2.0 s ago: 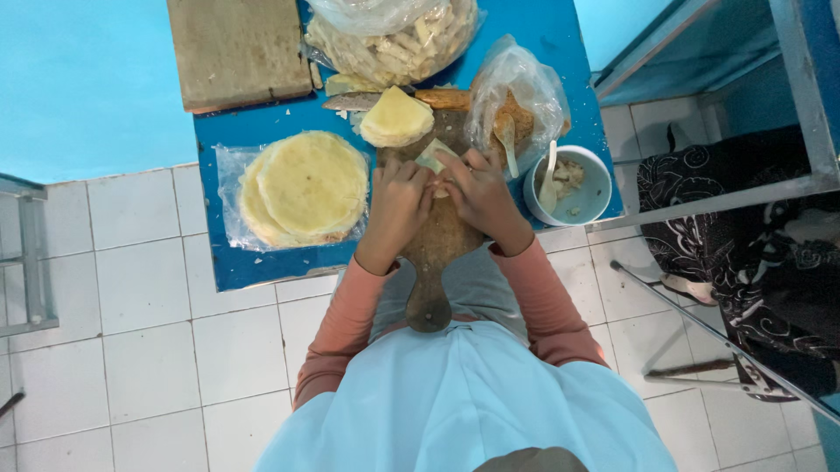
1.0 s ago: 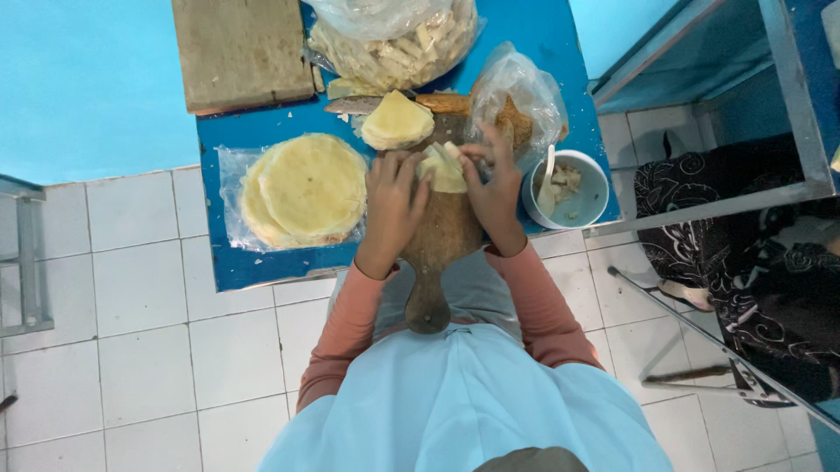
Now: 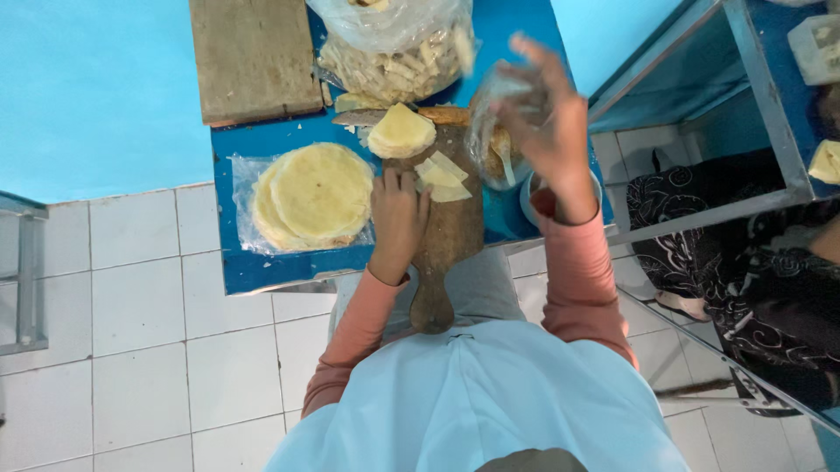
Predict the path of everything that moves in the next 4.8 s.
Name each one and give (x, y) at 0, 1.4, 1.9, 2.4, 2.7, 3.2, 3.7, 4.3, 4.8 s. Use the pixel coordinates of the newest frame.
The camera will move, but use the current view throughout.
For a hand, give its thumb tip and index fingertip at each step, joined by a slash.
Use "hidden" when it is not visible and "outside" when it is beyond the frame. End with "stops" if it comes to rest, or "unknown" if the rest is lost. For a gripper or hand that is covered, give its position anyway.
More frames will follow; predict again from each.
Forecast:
small translucent plastic spoon: (504, 153) (504, 153) (504, 153) (514, 142) (513, 149) (519, 151) (517, 152) (495, 176) (461, 193)
left hand: (430, 190)/(414, 179) (422, 196)/(420, 181) (423, 200)/(419, 184) (422, 202)/(413, 198) (423, 209)/(414, 200) (419, 206)/(412, 200) (424, 202)/(419, 189) (418, 204)/(413, 189) (417, 203)/(416, 193)
right hand: (498, 106)/(522, 44) (537, 83)/outside (510, 168)/(520, 129) (529, 148)/(530, 118) (534, 148)/(539, 124) (547, 147)/(553, 125) (536, 148)/(542, 128) (535, 176)/(540, 152) (492, 197)/(492, 187)

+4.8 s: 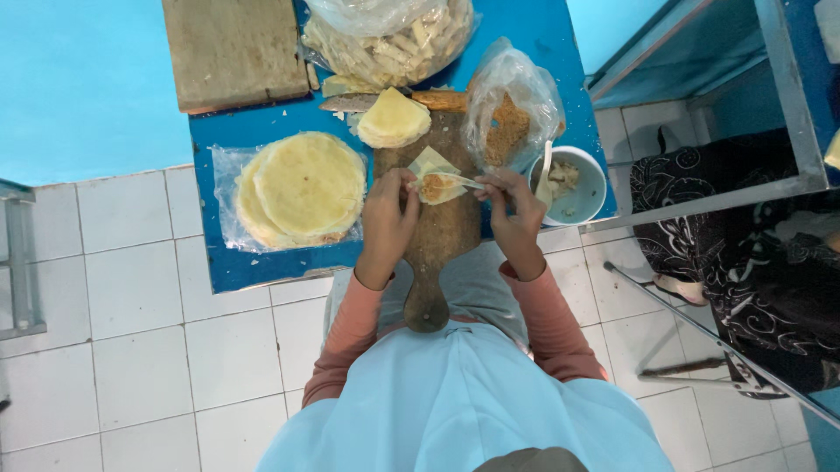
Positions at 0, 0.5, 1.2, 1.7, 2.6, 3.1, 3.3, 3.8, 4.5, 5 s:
pale yellow pastry wrapper: (438, 187) (440, 189) (437, 189) (440, 188) (436, 190) (435, 194) (435, 189) (432, 185) (432, 180) (427, 174)
small translucent plastic spoon: (458, 181) (454, 183) (481, 170) (505, 149) stops
left hand: (413, 190)/(412, 179) (437, 187)/(416, 177) (414, 192)/(410, 186) (425, 192)/(428, 182) (427, 196)/(432, 182) (425, 206)/(431, 191) (428, 216)/(432, 193) (426, 195)/(429, 190) (427, 193)/(429, 187) (424, 188)/(427, 182)
right hand: (491, 183)/(491, 173) (491, 190)/(490, 183) (519, 179)/(521, 175) (471, 190)/(478, 173) (446, 198)/(454, 176) (452, 207)/(441, 183) (447, 199)/(443, 176) (444, 196)/(442, 163) (440, 196)/(435, 166) (436, 186)/(430, 154)

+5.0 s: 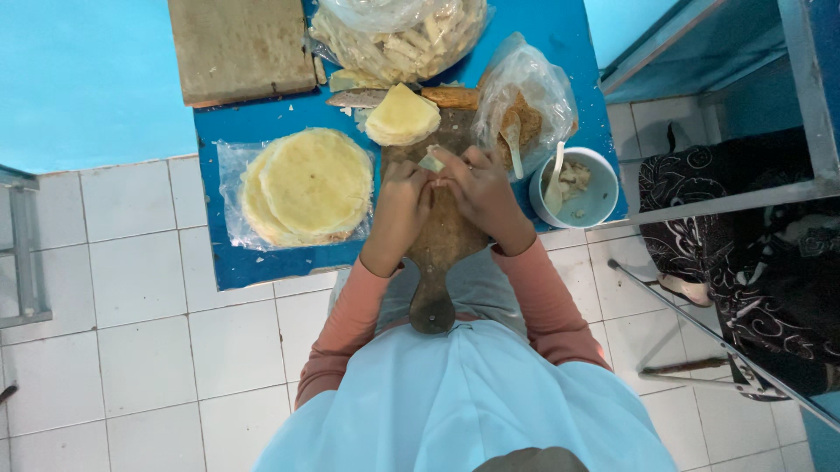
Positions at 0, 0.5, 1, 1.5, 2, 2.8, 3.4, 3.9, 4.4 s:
pale yellow pastry wrapper: (433, 170) (434, 166) (433, 166) (433, 166) (459, 143) hidden hidden hidden hidden
left hand: (429, 184)/(433, 178) (426, 177)/(425, 164) (429, 177)/(430, 166) (417, 189)/(424, 169) (419, 192)/(426, 180) (418, 176)/(405, 157) (424, 179)/(412, 158) stops
right hand: (442, 182)/(437, 150) (440, 176)/(436, 143) (441, 166)/(434, 135) (445, 170)/(433, 136) (460, 145)/(482, 103) (482, 136)/(472, 90) (527, 92)/(530, 49) (491, 85)/(490, 54) (490, 71)/(485, 38)

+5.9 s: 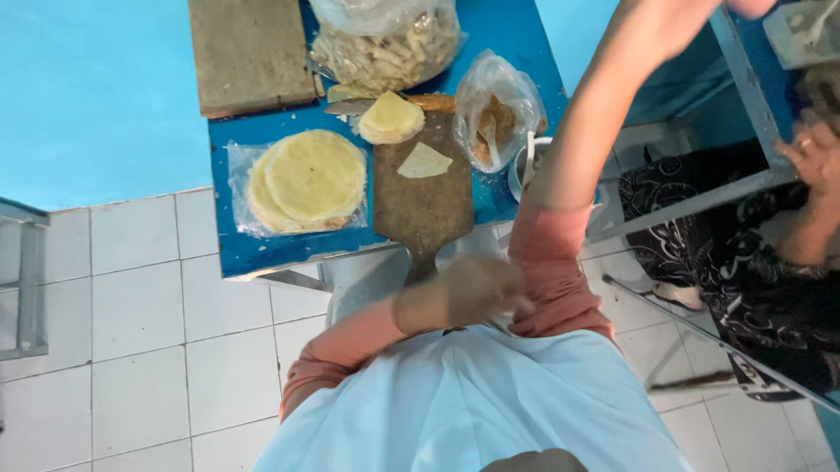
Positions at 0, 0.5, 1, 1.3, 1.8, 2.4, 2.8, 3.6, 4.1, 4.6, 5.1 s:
small translucent plastic spoon: (491, 143) (491, 143) (491, 143) (491, 143) (491, 143) (491, 143) (491, 143) (491, 143) (510, 167) (515, 160) (523, 162)
clear plastic bag of brown filling: (499, 113) (499, 113) (499, 113) (499, 113) (499, 113) (499, 113) (499, 113) (511, 138) stops
round plastic bowl of paste: (538, 173) (538, 173) (538, 173) (538, 173) (599, 113) (519, 49) stops
right hand: (727, 100)/(789, 59) (307, 314)/(284, 266) (419, 279)/(425, 231) (518, 216)/(601, 144) (568, 142)/(666, 79) (511, 71)/outside (533, 137)/(559, 84) (561, 135)/(582, 106) (516, 172)/(533, 148) (525, 154)/(539, 141) (557, 162)/(574, 151)

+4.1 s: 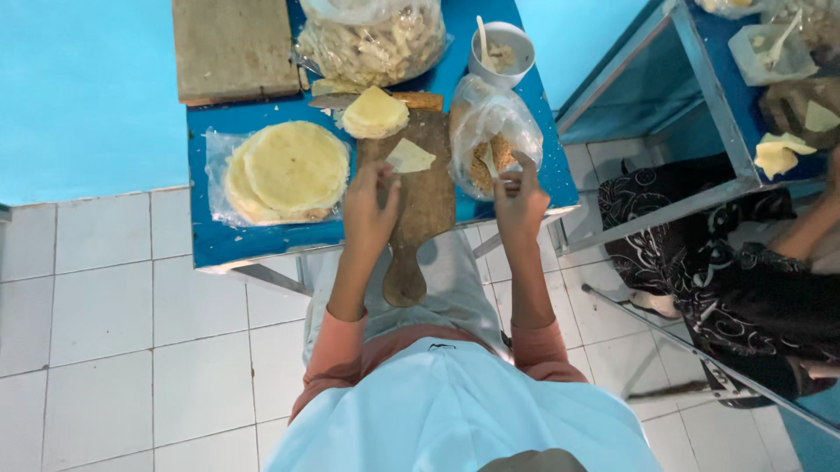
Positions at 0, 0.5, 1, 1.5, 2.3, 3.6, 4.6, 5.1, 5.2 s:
pale yellow pastry wrapper: (409, 157) (409, 157) (409, 157) (410, 156) (405, 175) (396, 187) stops
small translucent plastic spoon: (491, 164) (495, 160) (505, 162) (500, 164) (499, 164) (504, 166) (515, 170) (416, 185) (415, 184)
left hand: (397, 184)/(390, 169) (392, 192)/(387, 181) (395, 179)/(387, 163) (389, 169)/(383, 156) (393, 178)/(388, 157) (386, 190)/(366, 178) (381, 193)/(370, 182) (373, 187)/(365, 173) (374, 186)/(366, 173)
right hand: (498, 177)/(515, 153) (507, 159)/(521, 146) (538, 168)/(554, 158) (515, 166)/(528, 155) (515, 169)/(525, 160) (527, 175)/(535, 166) (541, 183)/(555, 172) (452, 186)/(459, 172) (449, 188)/(457, 174)

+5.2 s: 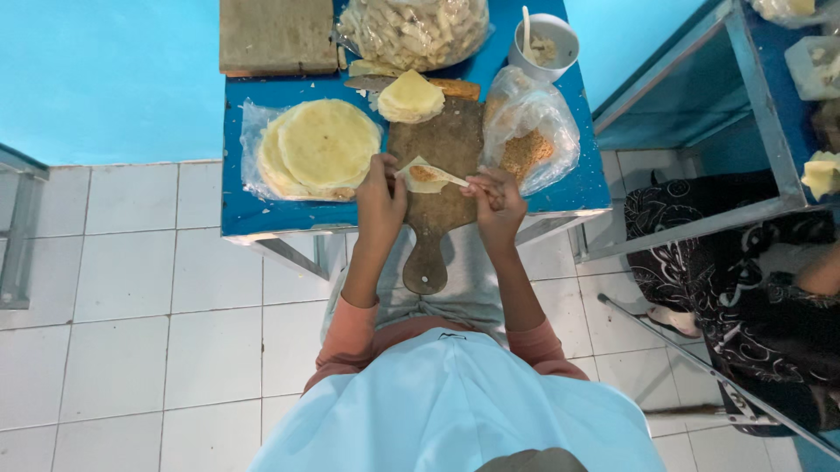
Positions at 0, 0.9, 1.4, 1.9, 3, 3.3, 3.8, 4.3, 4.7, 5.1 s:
pale yellow pastry wrapper: (421, 176) (424, 177) (422, 177) (427, 177) (419, 170) (422, 170) (423, 168) (419, 168) (419, 160) (414, 157)
small translucent plastic spoon: (442, 174) (444, 172) (562, 171) (531, 168) stops
left hand: (401, 174)/(393, 160) (410, 175)/(396, 152) (401, 178)/(401, 170) (409, 177)/(411, 169) (418, 193)/(415, 182) (419, 184)/(415, 180) (415, 173)/(415, 169) (411, 182)/(412, 176) (409, 165)/(413, 158) (409, 165)/(408, 157)
right hand: (475, 183)/(484, 170) (478, 185)/(488, 172) (594, 184)/(609, 174) (444, 190)/(458, 159) (429, 190)/(422, 154) (430, 195)/(429, 149) (429, 175)/(427, 136) (423, 181)/(420, 141) (426, 166)/(420, 137) (423, 164)/(415, 135)

